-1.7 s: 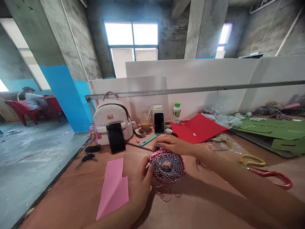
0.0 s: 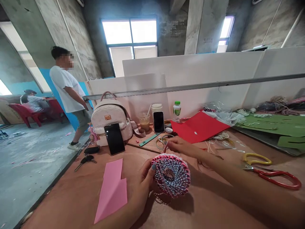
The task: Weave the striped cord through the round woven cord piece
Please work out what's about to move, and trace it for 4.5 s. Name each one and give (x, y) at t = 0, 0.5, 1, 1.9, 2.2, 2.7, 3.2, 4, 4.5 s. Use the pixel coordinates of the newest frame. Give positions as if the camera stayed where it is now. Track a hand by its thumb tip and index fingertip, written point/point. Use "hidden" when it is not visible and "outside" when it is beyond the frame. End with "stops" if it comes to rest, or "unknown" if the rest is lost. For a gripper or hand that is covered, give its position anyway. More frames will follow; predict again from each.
striped cord: (165, 147) (173, 151) (170, 150) (173, 137) (171, 148) (173, 142) (172, 144) (169, 146) (171, 148)
right hand: (165, 144)/(166, 150) (167, 153)/(166, 151) (169, 148)/(169, 148) (171, 130)/(165, 141) (169, 153)/(166, 151) (170, 139)/(166, 145) unknown

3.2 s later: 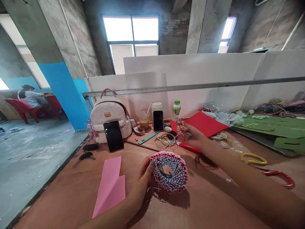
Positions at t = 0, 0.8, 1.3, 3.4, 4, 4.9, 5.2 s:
round woven piece with pink rim: (169, 172) (169, 173) (169, 173) (160, 156) (158, 151) stops
striped cord: (170, 142) (168, 144) (169, 146) (164, 176) (163, 172) (165, 170) (165, 169)
left hand: (152, 163)/(154, 157) (152, 163)/(154, 157) (153, 163)/(154, 158) (152, 160)/(150, 152) (148, 157)/(147, 152) stops

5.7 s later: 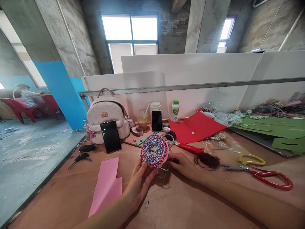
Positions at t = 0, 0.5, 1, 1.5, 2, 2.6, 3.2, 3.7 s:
right hand: (169, 165)/(161, 164) (166, 166)/(160, 163) (163, 166)/(158, 158) (164, 167)/(158, 153) (163, 175)/(165, 142) (166, 168)/(159, 165) (168, 169)/(160, 171) (167, 166)/(169, 170)

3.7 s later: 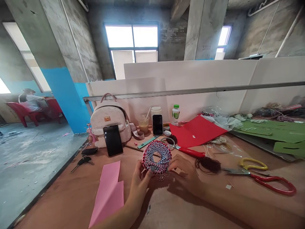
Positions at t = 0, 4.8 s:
round woven piece with pink rim: (157, 157) (151, 153)
striped cord: (162, 177) (164, 196)
right hand: (169, 169)/(170, 173) (161, 177)/(160, 184)

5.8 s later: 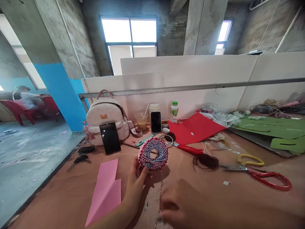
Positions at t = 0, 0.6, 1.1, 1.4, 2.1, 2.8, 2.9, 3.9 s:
round woven piece with pink rim: (153, 154) (160, 162) (160, 162) (159, 161) (160, 162) (160, 160) (161, 160) (162, 167)
striped cord: (161, 194) (161, 201) (161, 198) (161, 198) (170, 184) (169, 185) (169, 181) (166, 190)
left hand: (149, 163)/(145, 156) (155, 172)/(153, 162) (155, 174)/(155, 167) (153, 172)/(154, 166) (155, 172)/(155, 167) (154, 174)/(153, 164) (154, 172)/(154, 165) (155, 176)/(159, 166)
right hand: (159, 208)/(164, 207) (163, 169)/(165, 164) (164, 171)/(172, 172) (164, 171)/(170, 172) (167, 175)/(166, 174) (178, 191)/(165, 172) (174, 188)/(165, 172) (167, 164)/(158, 159)

